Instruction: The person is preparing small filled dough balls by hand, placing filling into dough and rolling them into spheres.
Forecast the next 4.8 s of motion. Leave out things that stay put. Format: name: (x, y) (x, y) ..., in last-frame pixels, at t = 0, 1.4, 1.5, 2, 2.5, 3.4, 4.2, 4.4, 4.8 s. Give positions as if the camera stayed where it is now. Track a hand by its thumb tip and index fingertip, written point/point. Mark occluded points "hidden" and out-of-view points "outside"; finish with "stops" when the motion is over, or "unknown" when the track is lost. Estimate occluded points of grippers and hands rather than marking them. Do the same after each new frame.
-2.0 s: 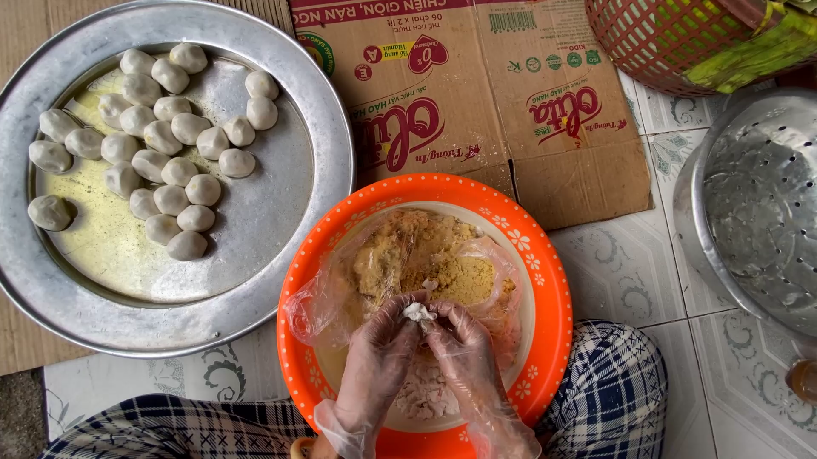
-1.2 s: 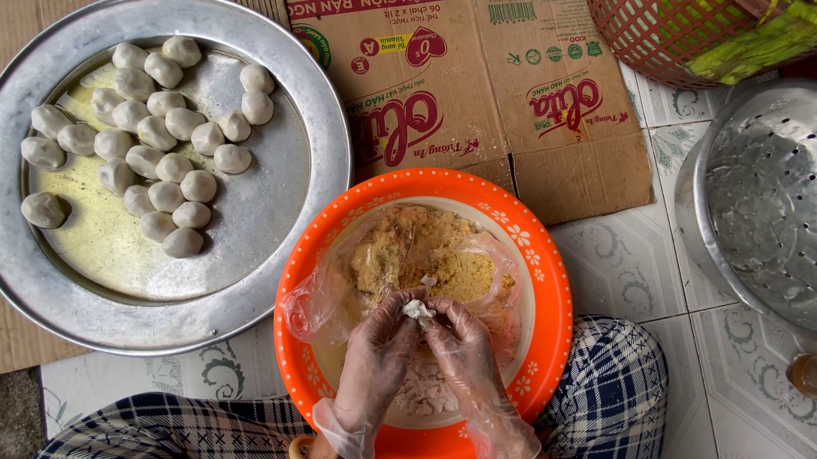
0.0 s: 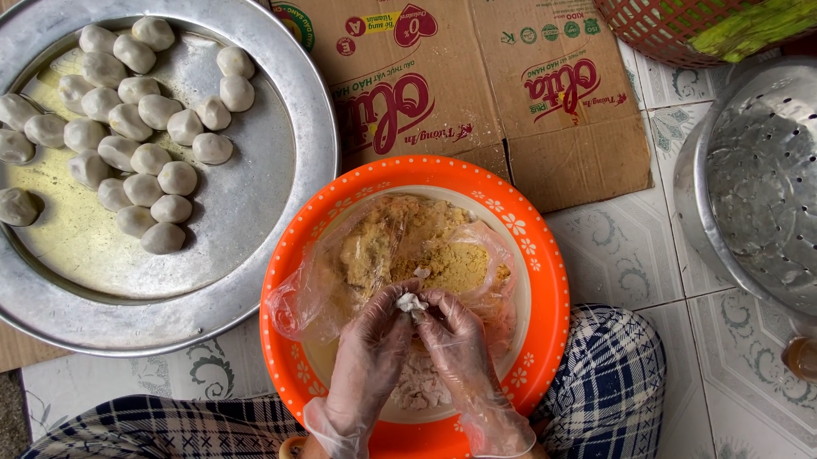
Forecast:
white dough piece shaped into a ball: (410, 303) (407, 302) (401, 298) (360, 289) (366, 290) (365, 288) (380, 289) stops
left hand: (410, 320)/(415, 288) (403, 309)/(414, 287) (392, 299)/(402, 277) (346, 280)/(349, 263) (352, 282)/(359, 266) (355, 284)/(360, 261) (371, 285)/(380, 266) stops
right hand: (416, 320)/(410, 296) (417, 325)/(419, 295) (418, 327)/(430, 270) (447, 293)/(443, 267) (425, 300)/(420, 280) (412, 291)/(407, 272) (435, 282)/(429, 259) (453, 287)/(444, 267) (467, 252)/(470, 279)

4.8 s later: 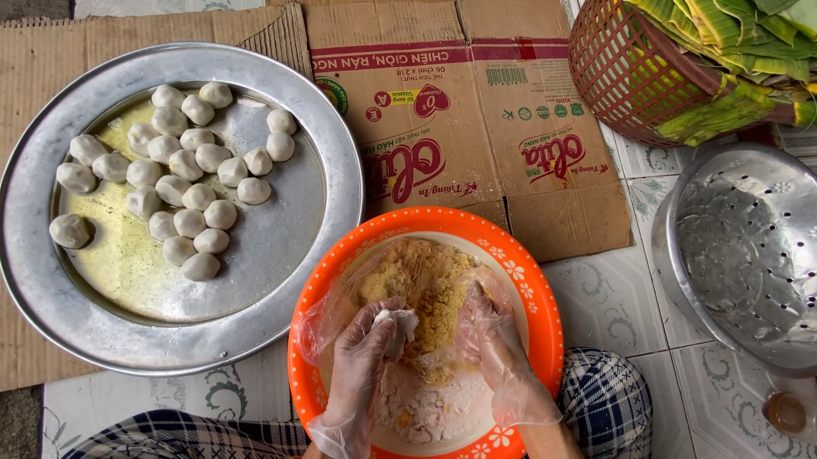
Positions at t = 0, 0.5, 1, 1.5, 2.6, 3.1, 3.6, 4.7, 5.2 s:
lump of yellow filling: (459, 320) (459, 317) (459, 314) (442, 334) (418, 331) (423, 336) stops
left hand: (390, 323)/(396, 305) (389, 326)/(395, 307) (392, 322)/(399, 304) (405, 340)/(407, 303) (407, 328)/(413, 304) (414, 338)/(421, 309) stops
right hand: (473, 293)/(476, 319) (433, 332)/(424, 318) (465, 310)/(458, 301) (442, 347)/(440, 308) (419, 349)/(420, 326) (421, 360)/(424, 318) (421, 360)/(422, 320) (423, 360)/(420, 330) (421, 361)/(419, 333)

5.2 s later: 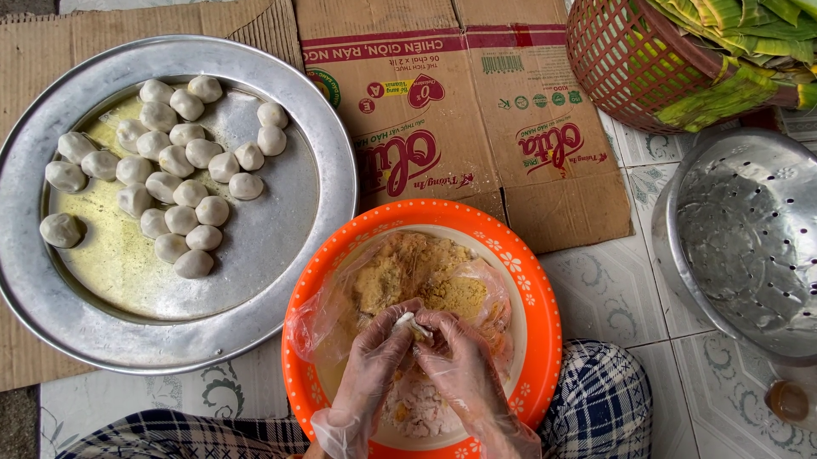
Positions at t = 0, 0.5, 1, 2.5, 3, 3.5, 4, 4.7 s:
lump of yellow filling: (420, 333) hidden hidden hidden hidden (414, 331) (408, 336) (397, 333)
left hand: (412, 332)/(418, 306) (413, 335)/(419, 307) (415, 334)/(419, 307) (422, 341)/(419, 308) (420, 338)/(417, 308) (388, 321)/(406, 296) (397, 318)/(406, 301) (377, 316)/(389, 294)
right hand: (418, 355)/(415, 327) (419, 356)/(410, 325) (415, 352)/(412, 329) (413, 355)/(412, 324) (407, 358)/(408, 325) (412, 346)/(412, 317) (419, 353)/(421, 319) (427, 360)/(426, 306)

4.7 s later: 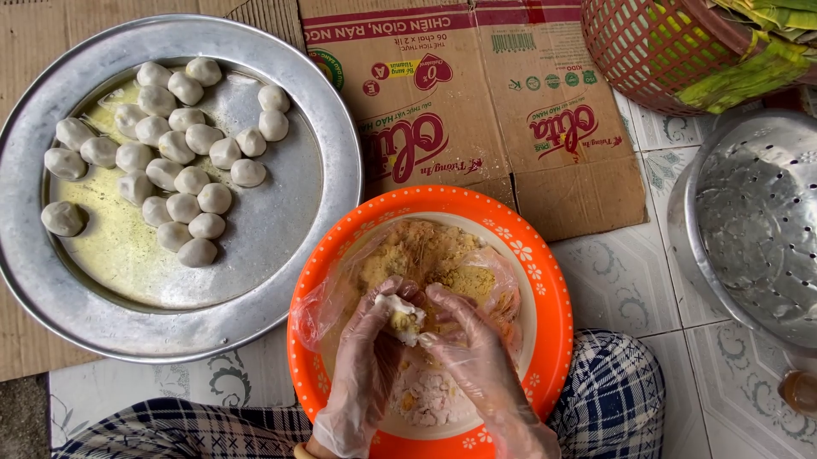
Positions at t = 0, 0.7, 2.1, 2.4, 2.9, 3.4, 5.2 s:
white dough piece shaped into a ball: (403, 319) (394, 307) (409, 321) (413, 322) (415, 310) (410, 316) (467, 334)
left hand: (382, 305)/(394, 282) (400, 312)/(401, 286) (384, 303)/(409, 291) (391, 307)/(413, 299) (392, 308)/(412, 275) (405, 313)/(414, 293) (374, 323)/(391, 271)
right hand: (432, 348)/(431, 294) (412, 335)/(415, 305) (420, 345)/(417, 301) (411, 345)/(413, 317) (413, 356)/(424, 291) (415, 340)/(418, 317) (467, 309)/(454, 319)

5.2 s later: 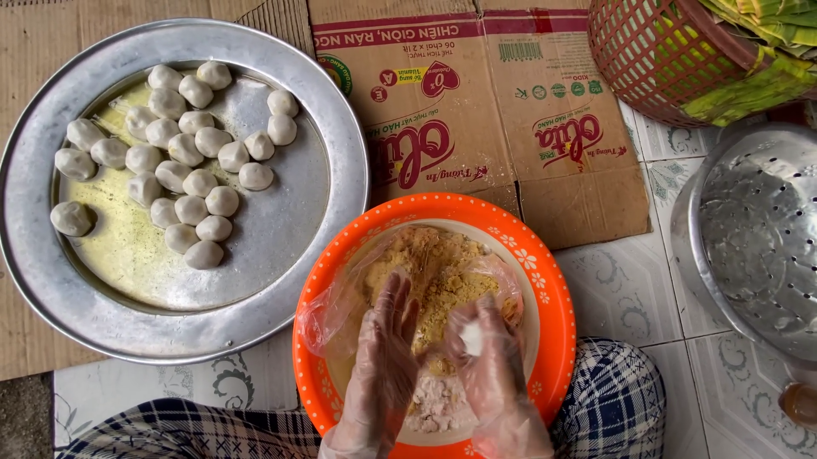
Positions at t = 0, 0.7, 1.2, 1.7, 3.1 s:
white dough piece shaped into a ball: (471, 338) (473, 359) (475, 376) (463, 386) hidden
left hand: (378, 324)/(396, 273) (436, 330)/(412, 286) (441, 302)/(425, 278) (332, 326)/(372, 265) (412, 325)/(394, 283)
right hand: (471, 312)/(459, 322) (491, 333)/(469, 290) (471, 355)/(423, 309) (478, 337)/(446, 291) unknown

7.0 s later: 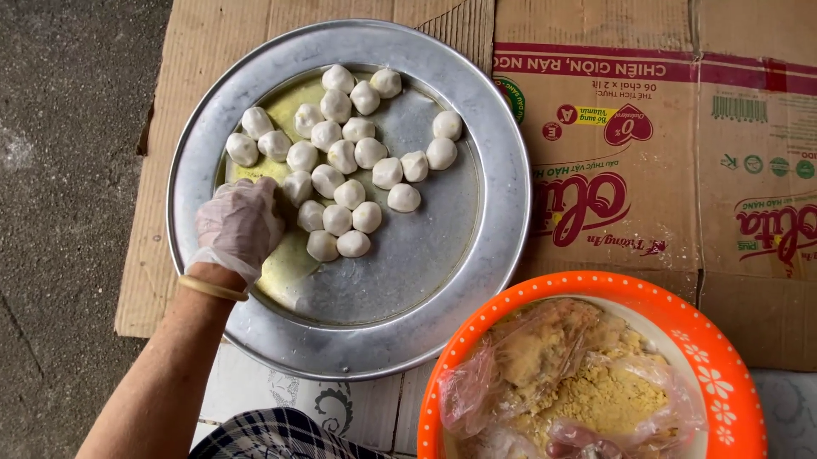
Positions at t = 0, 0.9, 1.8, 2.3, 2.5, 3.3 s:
left hand: (274, 204)/(264, 199) (303, 237)/(323, 216) (358, 276)/(356, 251) (378, 279)/(378, 251) (382, 280)/(383, 252) (384, 284)/(389, 256)

